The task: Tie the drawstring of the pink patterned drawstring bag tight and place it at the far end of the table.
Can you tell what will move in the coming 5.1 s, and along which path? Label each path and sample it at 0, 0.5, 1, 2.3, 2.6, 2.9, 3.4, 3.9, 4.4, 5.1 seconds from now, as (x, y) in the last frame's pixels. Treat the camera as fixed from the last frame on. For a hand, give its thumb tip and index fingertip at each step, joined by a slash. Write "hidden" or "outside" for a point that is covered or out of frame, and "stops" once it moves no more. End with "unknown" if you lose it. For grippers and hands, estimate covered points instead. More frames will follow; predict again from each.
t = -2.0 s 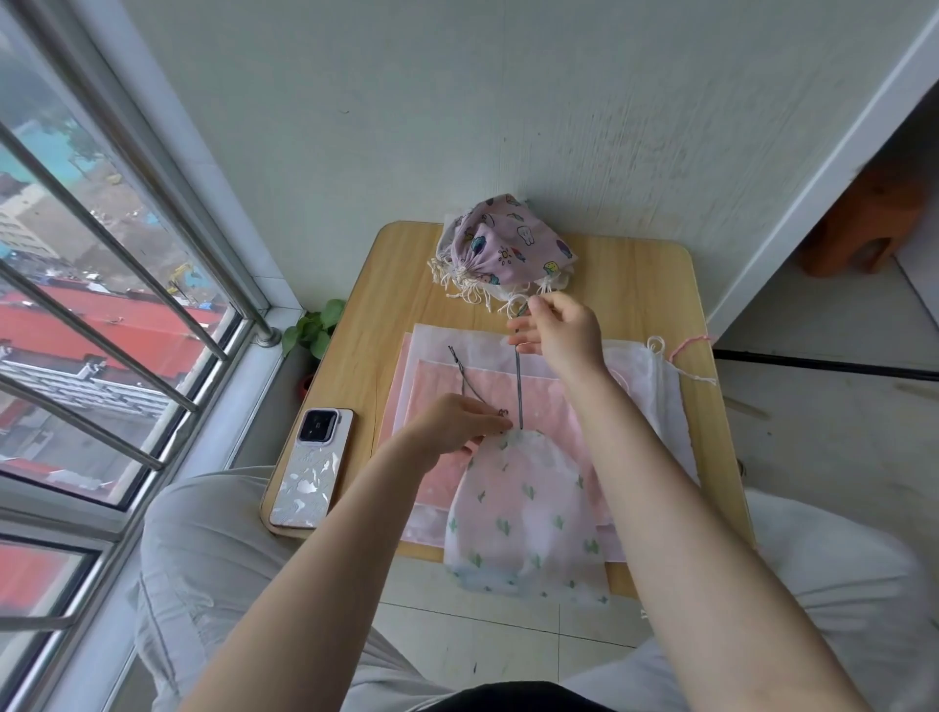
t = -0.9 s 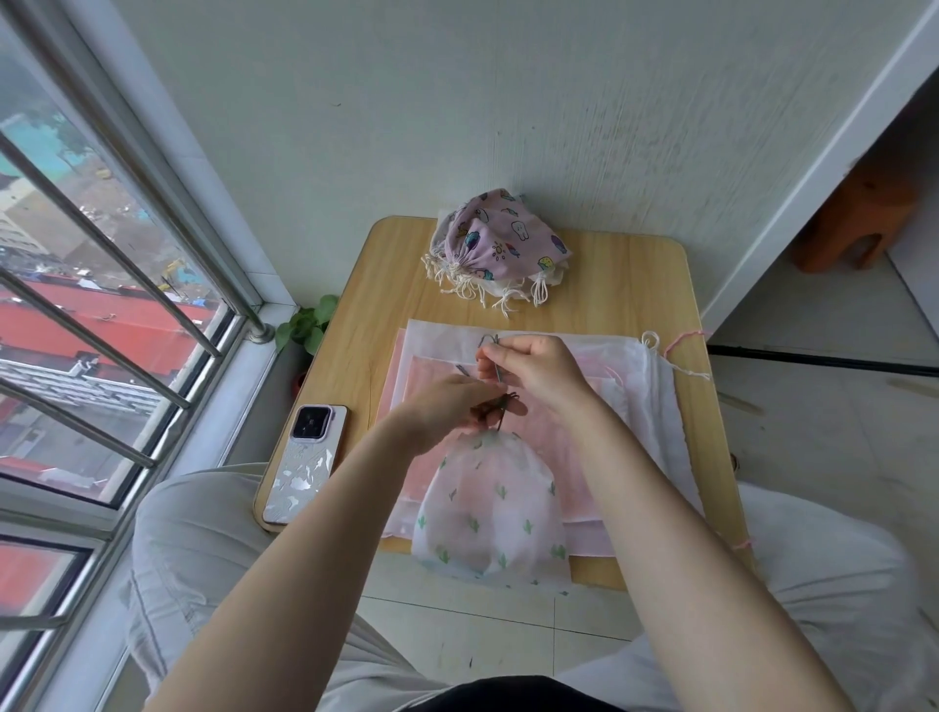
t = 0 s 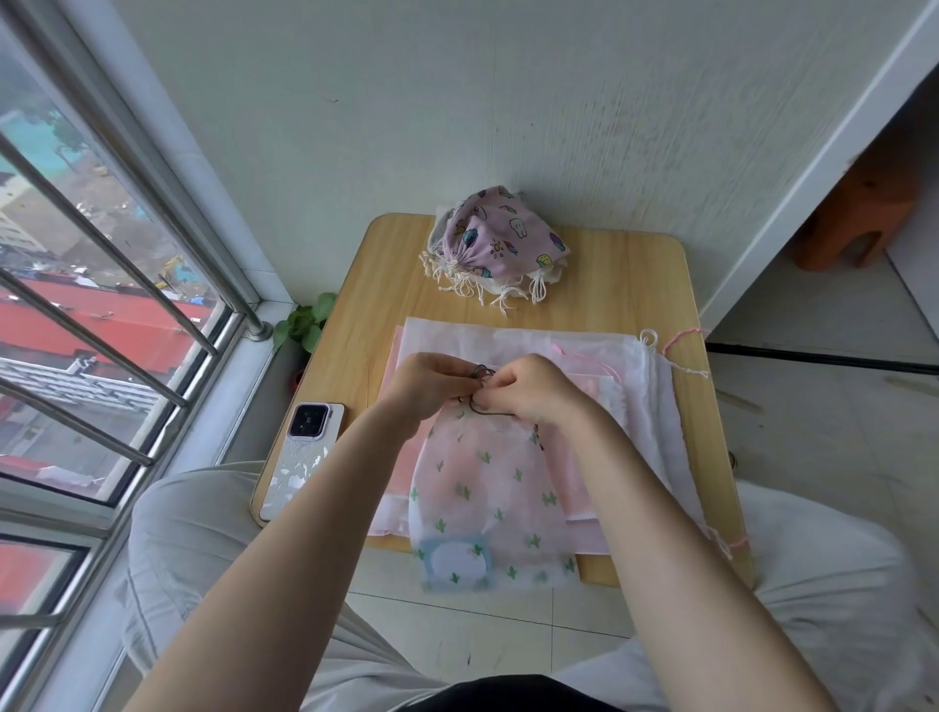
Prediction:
translucent cactus-print drawstring bag: (487, 496) (487, 490) (487, 496) (482, 494) (489, 490) (493, 473) (498, 485) (501, 481) (497, 493) (504, 492)
left hand: (479, 390)/(484, 376) (476, 378)/(478, 367) (475, 374)/(480, 367) (459, 371)/(461, 371) (454, 363)/(458, 366) (434, 360)/(441, 361) (419, 366)/(400, 332) (471, 356)/(456, 384) (483, 359)/(493, 376) (470, 365)/(485, 382)
right hand: (479, 394)/(487, 408) (482, 389)/(466, 384) (474, 395)/(467, 389) (560, 314)/(570, 338) (516, 364)/(526, 377) (495, 368)/(536, 386) (497, 356)/(494, 357) (496, 352)/(495, 355) (493, 346)/(498, 363) (495, 369)/(491, 371)

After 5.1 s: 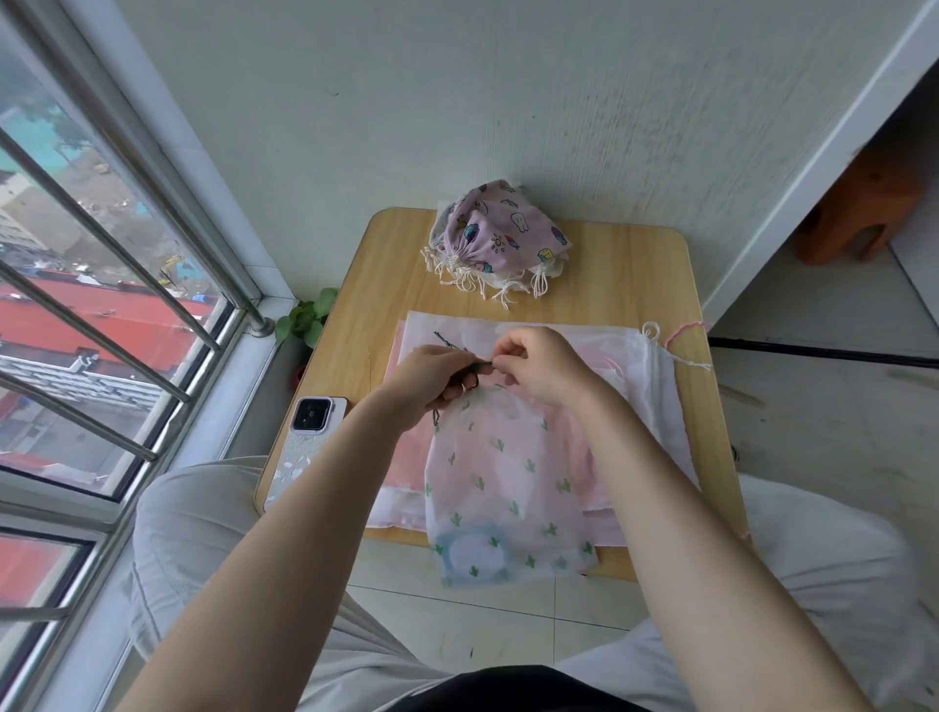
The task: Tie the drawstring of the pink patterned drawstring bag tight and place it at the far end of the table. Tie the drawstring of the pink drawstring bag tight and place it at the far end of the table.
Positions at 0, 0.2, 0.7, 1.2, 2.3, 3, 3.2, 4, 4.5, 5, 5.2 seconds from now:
translucent cactus-print drawstring bag: (506, 484) (506, 478) (506, 485) (515, 484) (515, 485) (479, 479) (480, 477) (505, 468) (537, 300) (464, 196) (462, 201)
left hand: (473, 358)/(487, 375) (468, 354)/(475, 363) (484, 355)/(472, 353) (489, 364)/(489, 371) (485, 374)/(477, 384) (491, 369)/(492, 363) (481, 358)/(480, 363) (510, 380)/(498, 352) (478, 251)/(470, 260) (475, 236)/(472, 253) (470, 281)/(462, 286)
right hand: (497, 362)/(493, 364) (497, 366)/(496, 368) (487, 373)/(496, 357) (493, 373)/(499, 362) (497, 363)/(490, 369) (496, 368)/(480, 374) (494, 371)/(484, 369) (519, 341)/(518, 341) (567, 232)/(561, 237) (539, 238)/(530, 237) (548, 294)/(543, 305)

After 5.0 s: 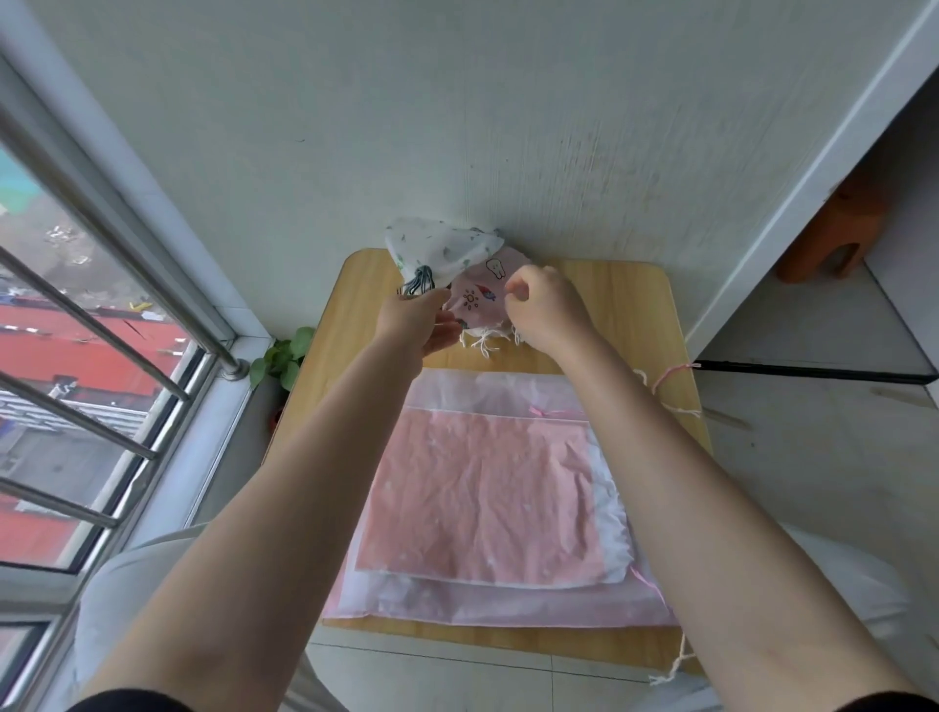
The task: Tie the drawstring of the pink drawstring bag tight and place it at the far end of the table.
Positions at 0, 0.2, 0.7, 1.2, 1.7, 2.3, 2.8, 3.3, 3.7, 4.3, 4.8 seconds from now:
pink drawstring bag: (491, 498) (491, 498) (505, 518) (468, 532) (478, 552) (467, 598) (489, 595) (476, 575) (477, 573) (492, 563) (495, 577)
left hand: (449, 292)/(446, 309) (446, 338)/(437, 343) (468, 415)/(475, 417) (447, 421)/(442, 429) (422, 383)/(431, 408) (354, 401)/(367, 409) (366, 414)/(382, 419) (407, 415)/(397, 447) (394, 441)/(391, 453) (397, 397)/(389, 405) (475, 429)/(473, 437)
right hand: (516, 292)/(507, 289) (529, 348)/(524, 361) (559, 415)/(542, 409) (513, 390)/(511, 363) (471, 402)/(453, 403) (495, 432)/(528, 451) (554, 371)/(568, 396) (541, 400)/(550, 416) (515, 432)/(541, 430) (516, 390)/(515, 407) (499, 403)/(498, 422)

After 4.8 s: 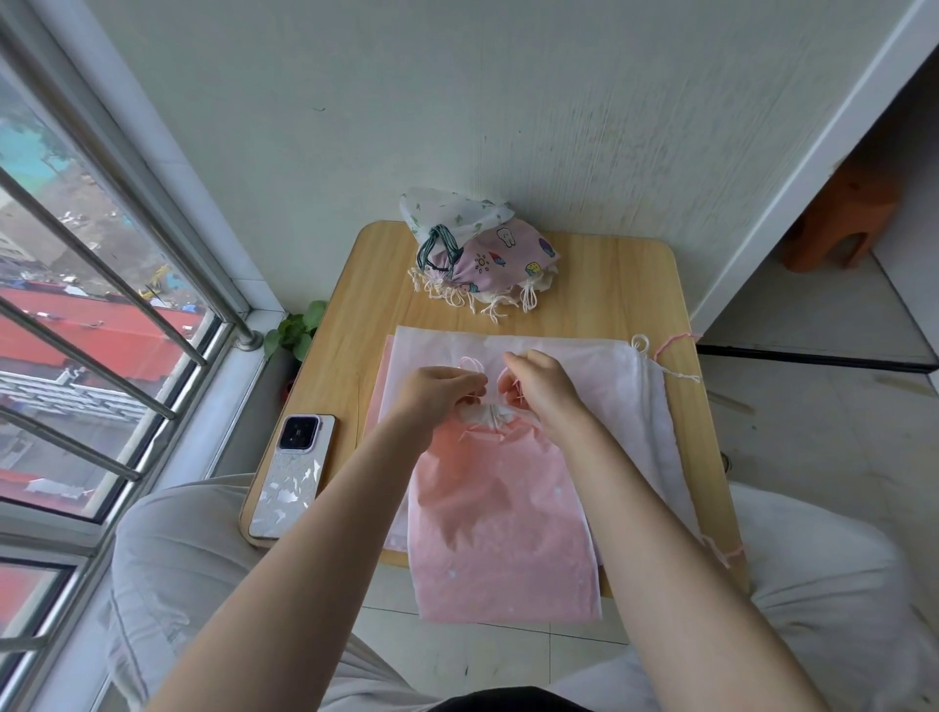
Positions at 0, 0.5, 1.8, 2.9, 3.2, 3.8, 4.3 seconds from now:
pink drawstring bag: (500, 511) (498, 515) (502, 515) (483, 512) (481, 510) (487, 498) (483, 512)
left hand: (484, 381)/(482, 389) (484, 375)/(490, 384) (481, 384)/(482, 392) (470, 386)/(469, 380) (476, 380)/(467, 378) (439, 376)/(438, 384) (440, 379)/(444, 387)
right hand: (507, 359)/(506, 377) (499, 356)/(499, 377) (490, 395)/(495, 406) (475, 393)/(467, 403) (490, 383)/(493, 385) (544, 345)/(556, 345) (475, 410)/(502, 415)

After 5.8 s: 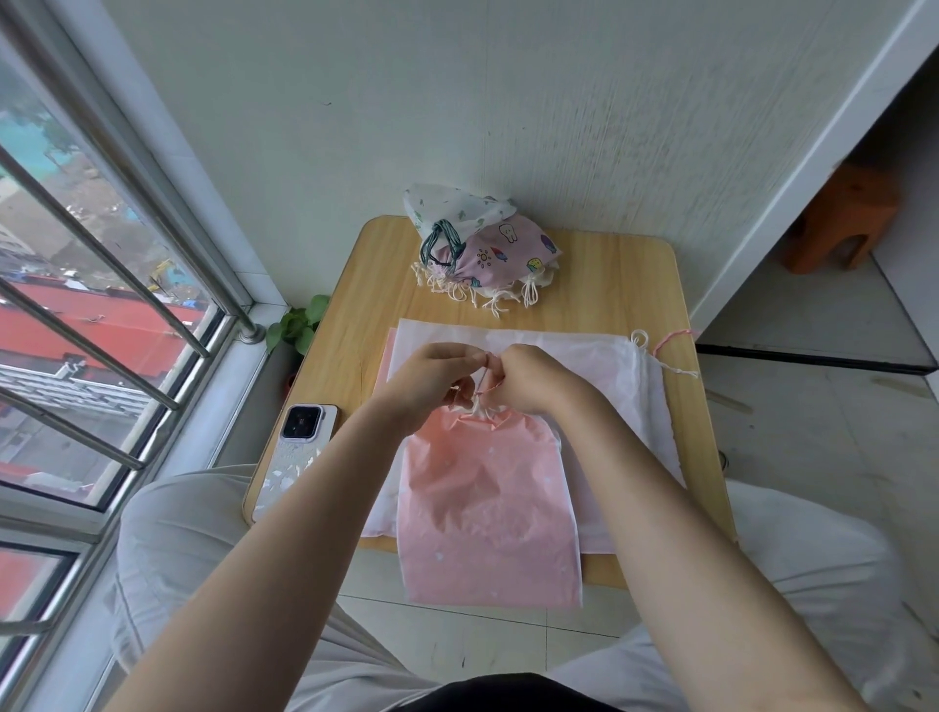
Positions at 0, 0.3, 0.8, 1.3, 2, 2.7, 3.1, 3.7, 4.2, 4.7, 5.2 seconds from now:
pink drawstring bag: (489, 504) (481, 504) (488, 498) (511, 499) (500, 498) (504, 496) (504, 497) (467, 500) (463, 497) (466, 485) (493, 457)
left hand: (481, 361)/(497, 373) (477, 368)/(476, 379) (480, 374)/(490, 388) (468, 370)/(473, 388) (477, 368)/(466, 372) (476, 373)/(477, 372) (477, 364)/(478, 374) (477, 365)/(477, 367) (477, 361)/(476, 369) (446, 359)/(425, 380) (496, 354)/(485, 335)
right hand: (496, 397)/(499, 399) (493, 387)/(488, 395) (475, 299)/(467, 281) (480, 369)/(486, 368) (483, 381)/(491, 371) (488, 363)/(484, 358) (502, 368)/(491, 366) (488, 371)/(478, 381) (489, 370)/(481, 367) (512, 358)/(508, 358) (492, 314)/(492, 311)

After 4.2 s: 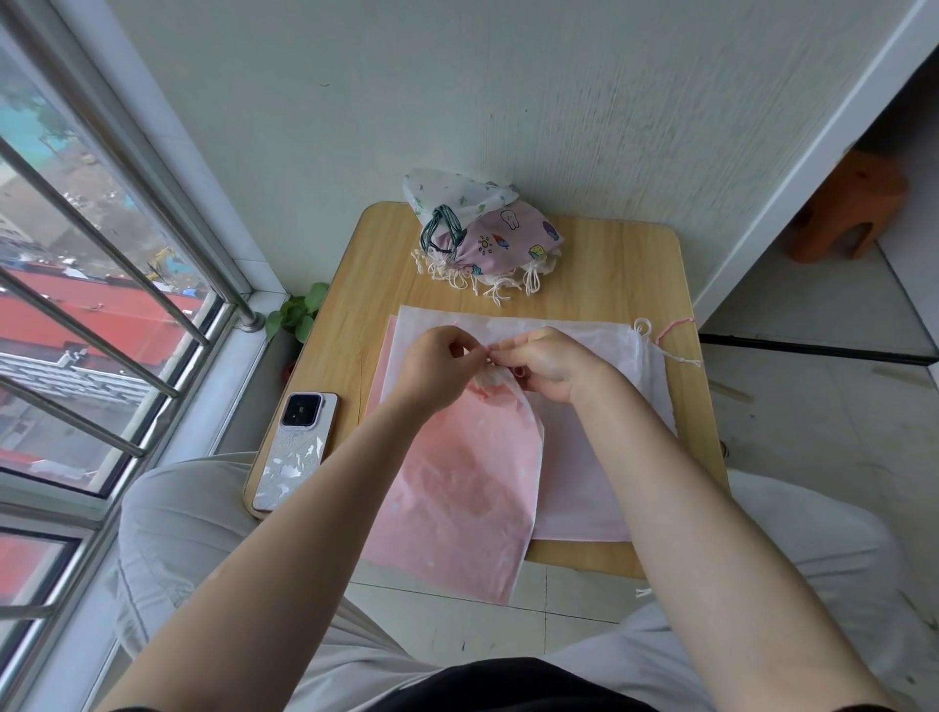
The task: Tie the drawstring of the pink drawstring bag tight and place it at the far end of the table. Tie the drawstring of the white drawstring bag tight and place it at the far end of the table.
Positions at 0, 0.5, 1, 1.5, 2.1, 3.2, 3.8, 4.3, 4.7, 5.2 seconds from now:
pink drawstring bag: (464, 484) (466, 473) (494, 445) (482, 189) (495, 248) (482, 249) stops
white translucent drawstring bag: (566, 455) (566, 455) (566, 455) (566, 455) (566, 455) (584, 395) (558, 396) (476, 422) (453, 455) (473, 471)
left hand: (478, 349)/(477, 357) (447, 346)/(425, 368) (497, 342)/(486, 323) (441, 183)/(417, 195) (468, 290)/(443, 232) (508, 310)/(515, 308) (462, 379)/(451, 378) (402, 285)/(413, 289) (341, 305)/(350, 320) (345, 317)/(363, 333)
right hand: (489, 358)/(482, 355) (513, 346)/(509, 346) (493, 301)/(493, 299) (519, 172)/(516, 155) (476, 280)/(475, 219) (550, 313)/(530, 306) (566, 291)/(562, 302) (467, 320)/(453, 321) (491, 340)/(510, 341) (537, 319)/(562, 333)

